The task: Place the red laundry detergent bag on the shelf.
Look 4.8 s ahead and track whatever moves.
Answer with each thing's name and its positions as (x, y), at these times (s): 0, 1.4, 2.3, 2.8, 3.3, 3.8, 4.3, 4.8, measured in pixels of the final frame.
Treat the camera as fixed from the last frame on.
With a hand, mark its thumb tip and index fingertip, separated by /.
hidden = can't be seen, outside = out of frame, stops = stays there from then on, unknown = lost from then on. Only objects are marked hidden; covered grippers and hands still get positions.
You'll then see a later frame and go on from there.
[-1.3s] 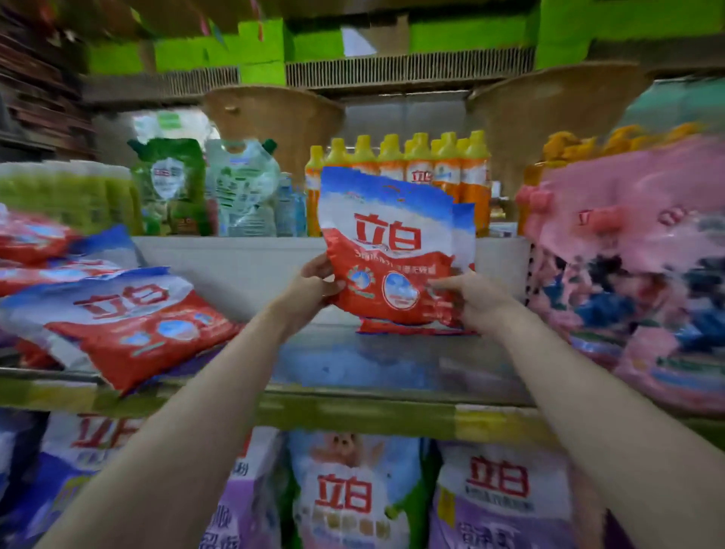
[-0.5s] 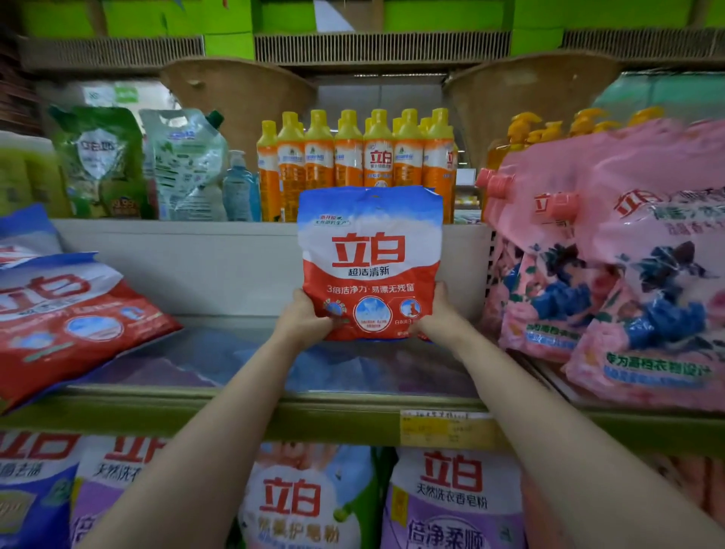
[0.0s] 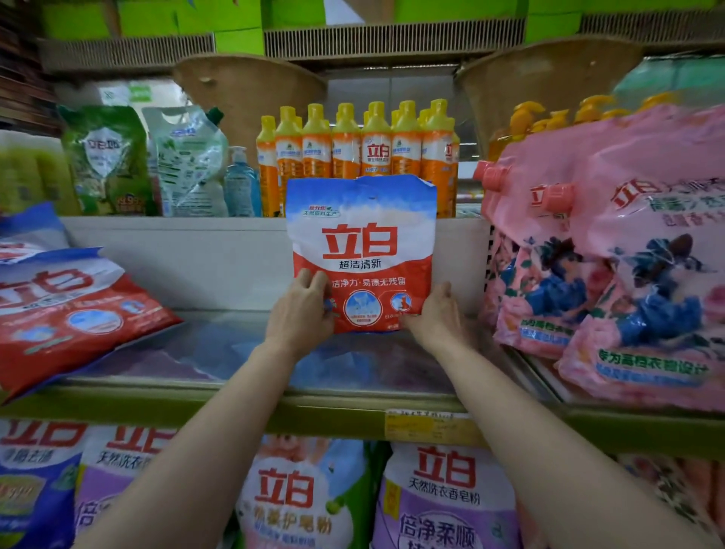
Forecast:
red, white and blue detergent bag: (362, 255) (361, 192) stops
red, white and blue detergent bag: (68, 311) (119, 295) (379, 266) (368, 272) (368, 271) (355, 276) stops
left hand: (330, 306)/(321, 288) (44, 294)/(33, 303) (317, 281)/(310, 289) (333, 321)/(325, 305) (300, 318)/(267, 317) outside outside outside
right hand: (398, 315)/(428, 293) (210, 301)/(232, 300) (409, 331)/(413, 300) (400, 323)/(417, 301) (337, 310)/(350, 296) (153, 316)/(171, 294) (59, 298)/(82, 280) (105, 280)/(117, 265)

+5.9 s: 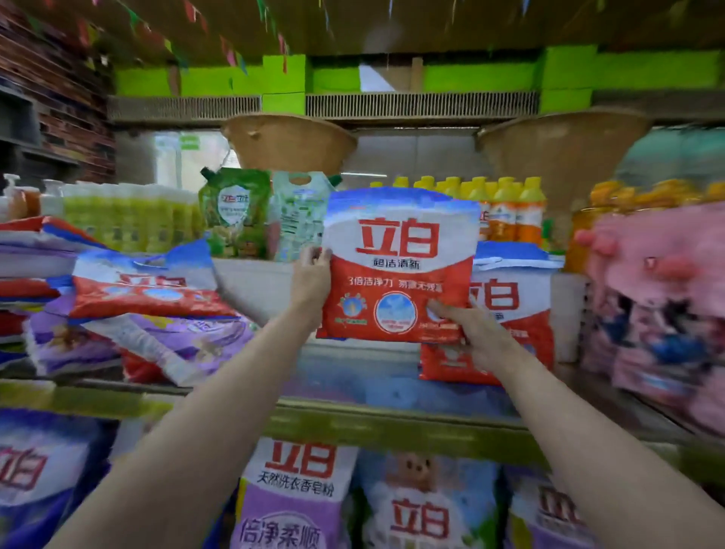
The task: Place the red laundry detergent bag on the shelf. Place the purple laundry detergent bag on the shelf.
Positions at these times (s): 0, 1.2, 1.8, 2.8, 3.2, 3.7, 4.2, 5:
red, white and blue detergent bag: (399, 266) (499, 330) (447, 323) stops
red, white and blue detergent bag: (149, 285) (149, 285) (149, 285) (187, 296) (271, 314) (504, 288) (538, 334) (523, 333)
left hand: (327, 251)/(335, 256) (451, 372)/(444, 362) (283, 332)/(276, 315) (125, 282)/(109, 284) (227, 285)/(216, 283) (460, 345)/(457, 310) (488, 382)/(468, 368) (278, 368)/(271, 376)
right hand: (422, 304)/(422, 296) (541, 363)/(562, 348) (386, 339)/(374, 320) (215, 295)/(222, 300) (299, 327)/(298, 329) (552, 346)/(562, 306) (594, 394)/(597, 363) (377, 366)/(381, 347)

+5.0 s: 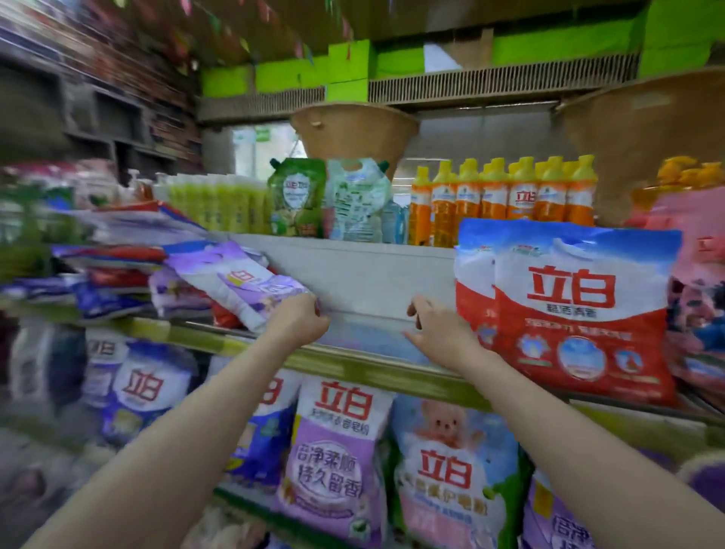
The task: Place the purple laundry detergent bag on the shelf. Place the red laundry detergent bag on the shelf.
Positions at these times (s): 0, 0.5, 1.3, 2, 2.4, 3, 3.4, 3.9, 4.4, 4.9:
purple and white detergent bag: (244, 285) (252, 287) (319, 267) (384, 262) stops
red, white and blue detergent bag: (224, 316) (224, 316) (224, 316) (224, 316) (224, 316) (235, 283) (236, 280) (282, 273) (277, 267) (395, 277)
left hand: (324, 321)/(318, 327) (253, 297)/(240, 300) (296, 314)/(285, 321) (351, 306)/(346, 297) (339, 318)/(344, 309) (230, 293)/(207, 274) (234, 292)/(209, 280) (237, 278)/(241, 257) (224, 275)/(231, 275) (354, 295)/(351, 287)
right hand: (405, 326)/(412, 311) (325, 310)/(333, 300) (337, 329)/(345, 305) (409, 315)/(420, 318) (406, 312)/(422, 315) (351, 314)/(357, 320) (312, 313)/(323, 321) (319, 286)/(336, 296) (300, 302)/(318, 268) (414, 315)/(433, 291)

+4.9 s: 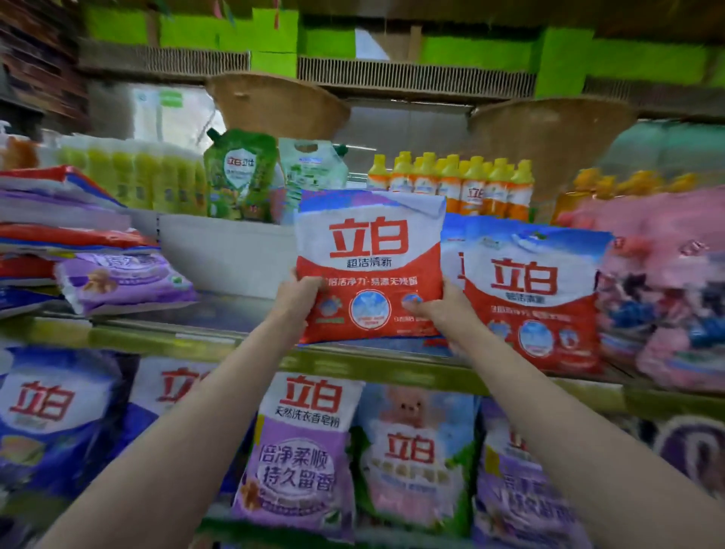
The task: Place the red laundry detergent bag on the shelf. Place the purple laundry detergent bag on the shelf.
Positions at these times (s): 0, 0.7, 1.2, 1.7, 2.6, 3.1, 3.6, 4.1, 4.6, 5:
red, white and blue detergent bag: (369, 267) (254, 209) (242, 256) (238, 251) (274, 253) stops
red, white and blue detergent bag: (51, 187) (51, 187) (51, 187) (51, 187) (25, 182) (155, 195) (246, 203) (225, 243) (211, 242) (215, 236)
purple and white detergent bag: (57, 213) (57, 213) (57, 213) (57, 213) (57, 213) (57, 213) (57, 213) (57, 213) (60, 215) (71, 217)
left hand: (333, 286)/(325, 277) (227, 238)/(223, 226) (228, 260)/(222, 261) (154, 217)/(155, 215) (23, 164)/(36, 193) (123, 220)/(108, 199) (209, 231)/(195, 215) (178, 270)/(179, 264) (18, 196)/outside (40, 197)/(12, 211)
right hand: (395, 306)/(410, 281) (268, 240)/(285, 218) (258, 281)/(278, 279) (219, 261)/(229, 262) (71, 198)/(77, 200) (184, 225)/(205, 228) (250, 225)/(270, 211) (219, 261)/(252, 255) (217, 229)/(240, 196) (170, 227)/(170, 196)

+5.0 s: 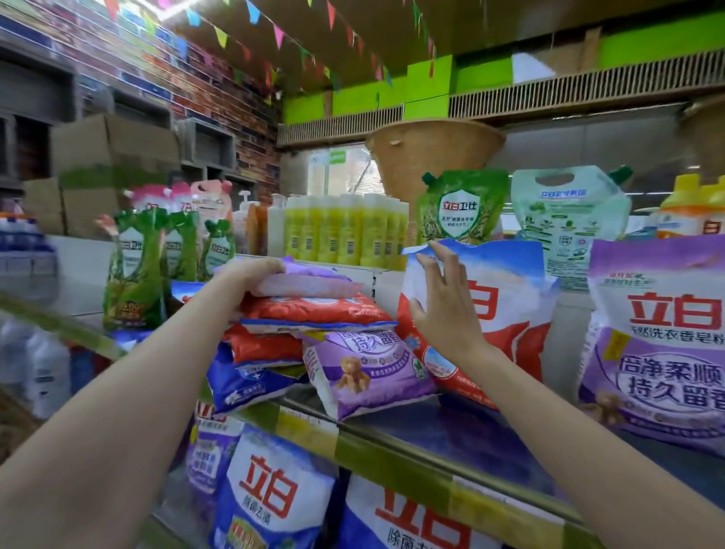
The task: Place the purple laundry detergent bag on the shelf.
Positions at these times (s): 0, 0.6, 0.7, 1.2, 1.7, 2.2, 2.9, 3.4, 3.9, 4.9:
purple and white detergent bag: (304, 281) (301, 227) (310, 221) (441, 274) outside outside outside outside stops
purple and white detergent bag: (368, 370) (368, 370) (368, 370) (368, 370) (368, 370) (368, 370) (368, 370) (368, 370) (370, 365) (564, 226)
left hand: (290, 264)/(263, 279) (289, 306)/(281, 250) (286, 312)/(302, 270) (393, 357)/(397, 299) (651, 428)/(621, 366) (668, 433)/(621, 375) (639, 446)/(609, 391) (361, 366)/(345, 349) (375, 372)/(329, 366) (503, 167)/(543, 158)
right hand: (416, 298)/(417, 259) (357, 291)/(392, 283) (366, 301)/(385, 291) (445, 344)/(452, 295) outside outside outside (453, 368)/(455, 368) (389, 352)/(417, 347) (634, 235)/(652, 226)

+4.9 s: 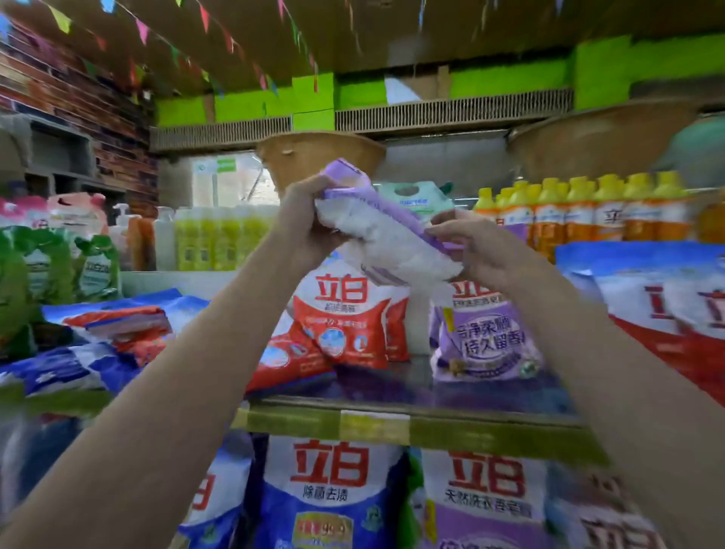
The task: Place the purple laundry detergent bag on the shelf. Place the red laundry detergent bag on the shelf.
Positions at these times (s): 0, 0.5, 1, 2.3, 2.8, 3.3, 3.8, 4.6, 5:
purple and white detergent bag: (383, 226) (444, 238) (505, 273) (544, 316) (517, 314) stops
red, white and blue detergent bag: (278, 353) (278, 353) (278, 353) (278, 353) (279, 345) (257, 343) (351, 298) (339, 311) (348, 311)
left hand: (344, 191)/(360, 188) (402, 309)/(403, 272) (448, 342)/(468, 321) (470, 360)/(458, 353) (262, 352)/(246, 343) (235, 349)/(208, 332) (310, 330)/(304, 300) (306, 345)/(298, 326) (200, 319)/(193, 314)
right hand: (424, 230)/(429, 224) (470, 304)/(486, 271) (542, 335)/(539, 298) (509, 363)/(495, 342) (353, 363)/(352, 349) (287, 352)/(308, 344) (374, 346)/(380, 320) (359, 329)/(370, 326) (256, 327)/(264, 325)

